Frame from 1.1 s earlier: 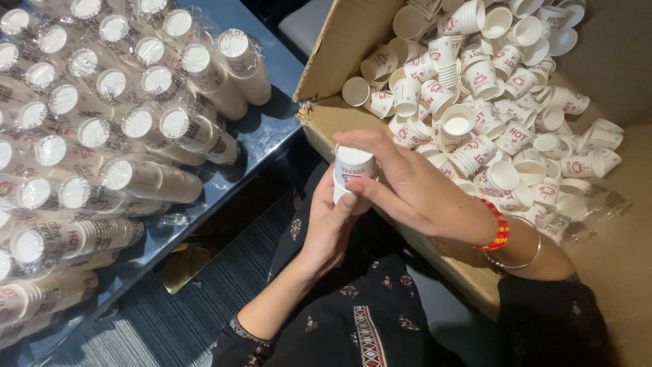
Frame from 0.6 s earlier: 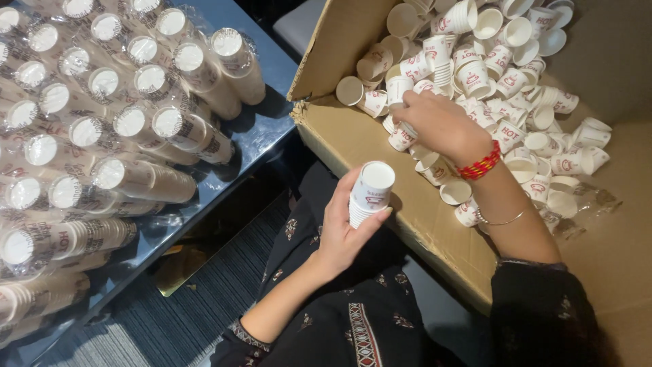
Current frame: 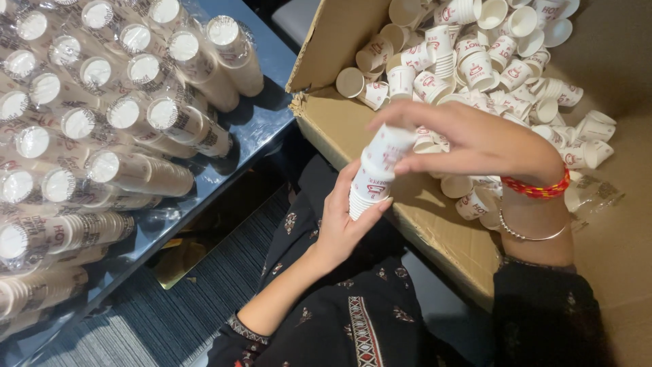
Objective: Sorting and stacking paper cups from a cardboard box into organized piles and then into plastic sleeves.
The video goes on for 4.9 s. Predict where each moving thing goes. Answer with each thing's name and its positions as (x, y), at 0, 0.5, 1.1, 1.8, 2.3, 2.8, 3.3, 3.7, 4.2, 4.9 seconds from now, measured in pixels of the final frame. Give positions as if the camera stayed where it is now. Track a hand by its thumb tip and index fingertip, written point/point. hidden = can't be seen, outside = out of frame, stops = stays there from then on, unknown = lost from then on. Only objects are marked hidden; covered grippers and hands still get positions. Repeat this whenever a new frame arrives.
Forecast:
stack of white paper cups: (369, 190) (373, 187) (378, 188) (374, 187) (382, 181) (381, 181) (380, 180) (379, 186) (386, 177) (384, 173)
white paper cup with red print: (389, 149) (379, 171) (386, 172) hidden hidden hidden hidden hidden hidden hidden
white paper cup with red print: hidden (446, 109) (408, 90) (389, 156) (393, 161) (391, 160) hidden hidden hidden hidden
white paper cup with red print: hidden hidden hidden hidden (447, 121) (437, 110) (416, 122) (403, 134) (400, 153) (396, 148)
left hand: (387, 202)/(366, 159) (388, 205)/(367, 157) (390, 207)/(372, 158) (391, 201)/(361, 139) (394, 203)/(374, 154) (391, 202)/(371, 154) (392, 202)/(372, 154) (393, 203)/(372, 154) (394, 204)/(373, 149) (391, 203)/(370, 146)
right hand: (399, 171)/(371, 131) (446, 124)/(443, 97) (427, 83)/(438, 78) (405, 178)/(390, 142) (444, 122)/(436, 105) (444, 118)/(443, 91) (421, 154)/(382, 98) (414, 152)/(391, 121) (420, 146)/(390, 106) (404, 134)/(404, 127)

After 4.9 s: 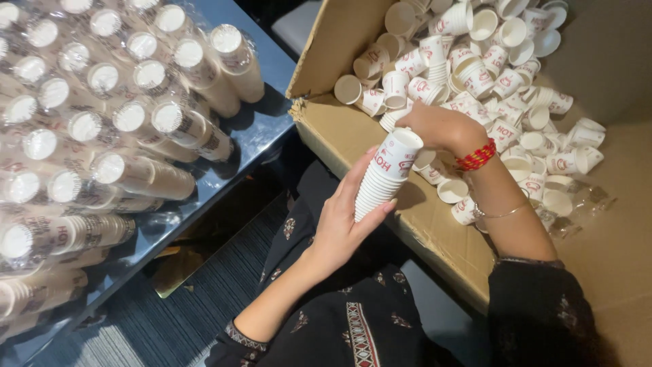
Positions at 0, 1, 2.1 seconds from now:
stack of white paper cups: (385, 177) (351, 191) (237, 114)
white paper cup with red print: hidden (393, 151) (231, 102)
left hand: (392, 206)/(372, 151) (362, 214)/(333, 169) (265, 126)/(218, 116)
right hand: (404, 141)/(403, 134) (402, 176)/(370, 145) (399, 148)/(419, 77)

